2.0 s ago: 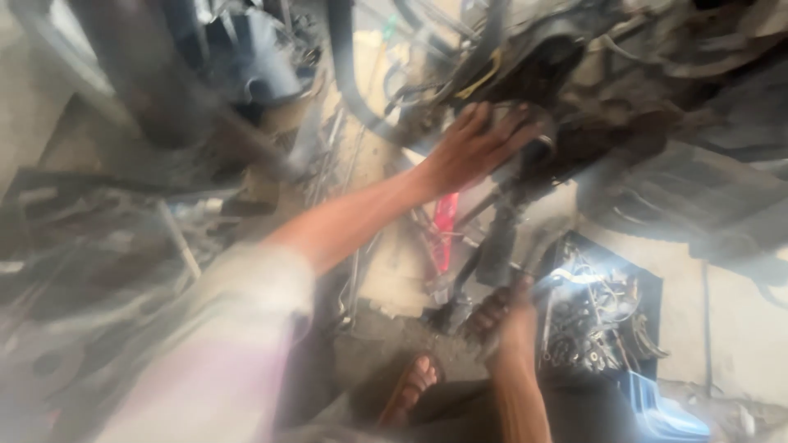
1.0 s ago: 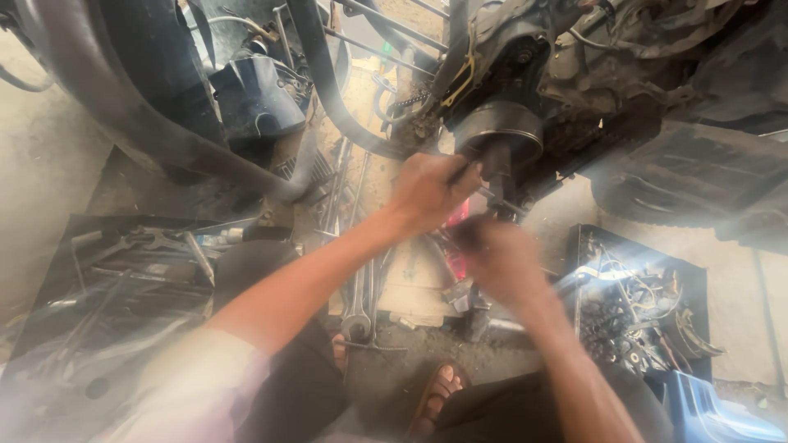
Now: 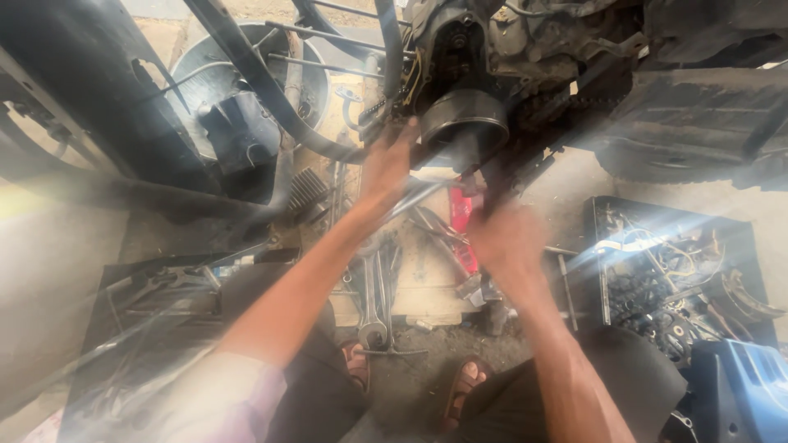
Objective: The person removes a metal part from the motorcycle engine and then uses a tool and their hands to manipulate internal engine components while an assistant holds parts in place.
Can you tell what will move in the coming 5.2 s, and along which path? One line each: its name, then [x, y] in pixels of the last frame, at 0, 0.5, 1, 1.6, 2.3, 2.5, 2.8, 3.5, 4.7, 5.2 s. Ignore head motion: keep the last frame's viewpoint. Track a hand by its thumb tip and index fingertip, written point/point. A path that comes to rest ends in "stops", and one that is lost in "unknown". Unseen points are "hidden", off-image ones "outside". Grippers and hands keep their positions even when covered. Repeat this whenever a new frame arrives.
round metal flywheel rotor: [464, 124] [464, 129] [448, 210] [419, 230] [409, 241] [407, 240] [401, 249] [396, 249] [368, 209] [366, 218]
left hand: [417, 132]/[408, 120] [440, 106]/[462, 103] [444, 216]/[464, 184] [412, 241]/[419, 198] [396, 199]/[399, 211] [394, 252]/[426, 204] [395, 243]/[419, 210] [400, 208]/[412, 228] [338, 171]/[376, 185] [356, 175]/[382, 190]
right hand: [468, 205]/[474, 204] [466, 144]/[454, 144] [436, 220]/[429, 223] [403, 250]/[395, 230] [399, 258]/[396, 235] [395, 259]/[392, 235] [388, 268]/[387, 239] [405, 273]/[417, 260] [425, 233]/[415, 240] [402, 234]/[408, 217]

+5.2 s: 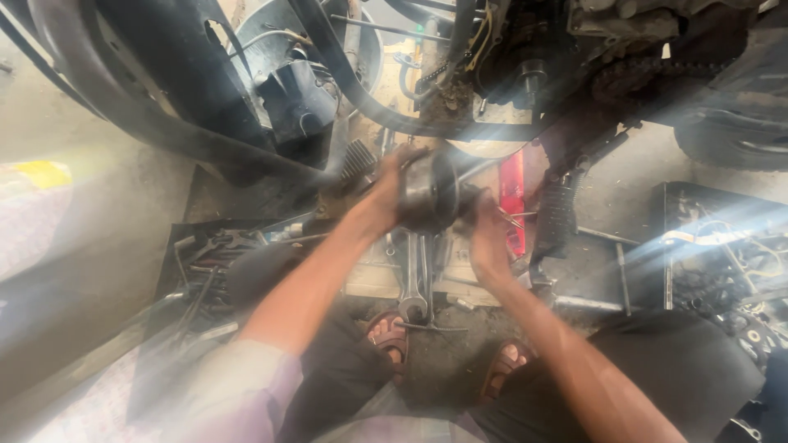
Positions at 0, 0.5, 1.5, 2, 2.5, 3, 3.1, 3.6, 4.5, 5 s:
round metal flywheel rotor: [428, 191] [486, 202] [471, 213] [427, 174] hidden hidden hidden [391, 59] stops
left hand: [423, 144]/[448, 163] [443, 140]/[458, 170] [470, 214]/[483, 173] [447, 203]/[438, 169] [394, 123]/[376, 107] [393, 92]/[380, 65] [389, 86]/[373, 57] [405, 113]/[378, 97] [542, 44]/[547, 48] [545, 46]/[548, 50]
right hand: [466, 211]/[472, 194] [526, 194]/[505, 179] [539, 192]/[496, 178] [515, 169]/[530, 168] [512, 182]/[567, 150] [508, 171]/[573, 143] [510, 170]/[576, 141] [511, 178]/[575, 148] [531, 174]/[561, 162] [535, 177]/[555, 170]

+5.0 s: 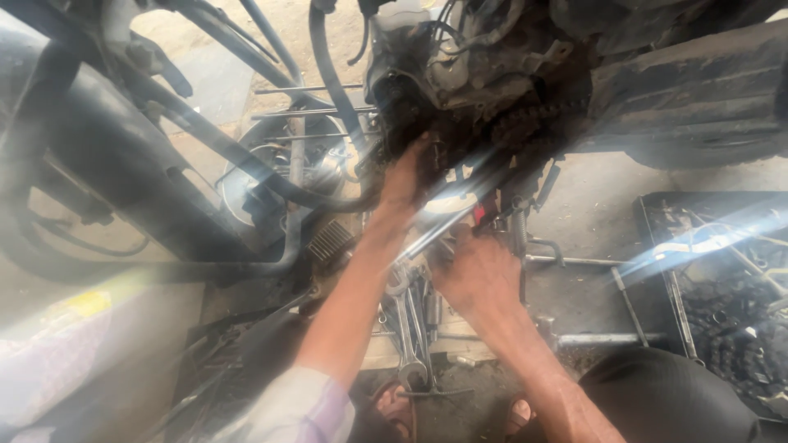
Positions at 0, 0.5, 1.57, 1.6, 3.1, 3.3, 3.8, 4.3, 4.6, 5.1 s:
left hand: [427, 135]/[437, 133] [425, 138]/[438, 136] [402, 195]/[423, 200] [403, 195]/[424, 201] [404, 202]/[405, 208] [406, 204]/[406, 209] [368, 192]/[381, 194] [350, 196]/[363, 199] [341, 209]/[354, 208] [334, 204]/[349, 202]
right hand: [435, 247]/[459, 232] [430, 252]/[455, 236] [414, 264]/[439, 246] [415, 265]/[438, 242] [400, 284]/[429, 277] [400, 285]/[431, 279] [397, 398]/[392, 379] [432, 363]/[430, 353] [442, 279]/[463, 261] [474, 254]/[475, 262]

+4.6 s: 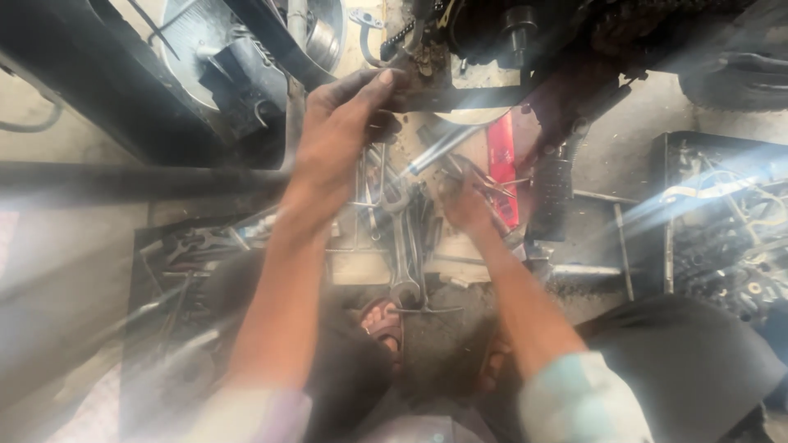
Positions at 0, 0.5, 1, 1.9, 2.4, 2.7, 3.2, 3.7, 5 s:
long-nose pliers: [474, 180] [469, 181] [478, 175] [487, 168] outside outside outside outside outside
left hand: [388, 78]/[403, 81] [382, 68]/[399, 69] [371, 81]/[386, 89] outside outside outside outside outside outside
right hand: [439, 189]/[465, 171] [483, 166]/[478, 175] [513, 172]/[500, 177] [522, 122]/[494, 136] [591, 18]/[528, 39] [573, 14]/[528, 19] [557, 19]/outside [542, 38]/[533, 4] [541, 22]/outside

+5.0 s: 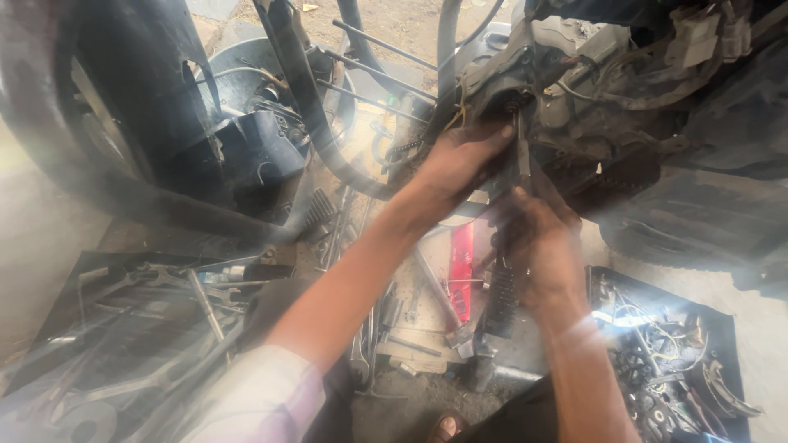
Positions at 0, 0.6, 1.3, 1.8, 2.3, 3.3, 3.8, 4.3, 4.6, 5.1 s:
long-nose pliers: [523, 162] [517, 169] [554, 152] [553, 175] [542, 164] [525, 163] [521, 160] [522, 155] [528, 154] [515, 161]
left hand: [507, 135]/[516, 129] [506, 140]/[519, 127] [514, 141]/[524, 125] [501, 116]/[517, 120] [516, 119]/[521, 124] [513, 119]/[521, 123] [501, 119]/[516, 128] [497, 133]/[512, 134] [498, 145]/[517, 135] [489, 131]/[502, 129]
right hand: [516, 193]/[510, 167] [502, 204]/[512, 173] [537, 198]/[540, 173] [559, 211]/[521, 194] [553, 195]/[531, 193] [530, 196]/[518, 182] [523, 193]/[506, 174] [531, 186]/[508, 170] [526, 186]/[508, 171] [519, 197]/[512, 183]

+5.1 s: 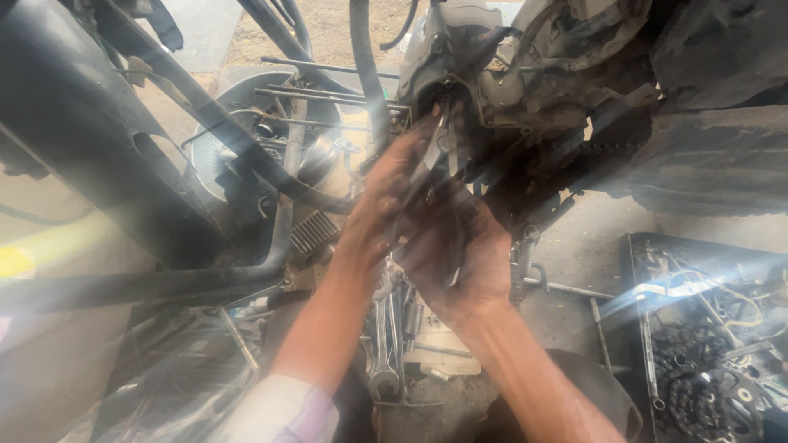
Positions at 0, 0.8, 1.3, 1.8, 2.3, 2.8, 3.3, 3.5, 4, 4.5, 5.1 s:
long-nose pliers: [440, 155] [444, 154] [428, 158] [441, 171] [477, 164] [452, 153] [450, 153] [449, 151] [440, 157] [451, 148] [447, 152]
left hand: [434, 119]/[452, 111] [427, 138]/[446, 116] [422, 144]/[438, 112] [428, 135]/[453, 138] [437, 123]/[437, 107] [447, 124]/[439, 107] [442, 122]/[440, 109] [440, 122]/[440, 109] [441, 124]/[438, 109] [460, 123]/[459, 109] [467, 125]/[470, 110]
right hand: [457, 190]/[440, 180] [457, 181]/[431, 171] [447, 181]/[420, 179] [453, 192]/[427, 193] [473, 221]/[497, 165] [445, 213]/[474, 152] [446, 211]/[469, 154] [445, 208]/[469, 159] [424, 216]/[458, 167] [445, 210]/[468, 161] [421, 212]/[464, 168]

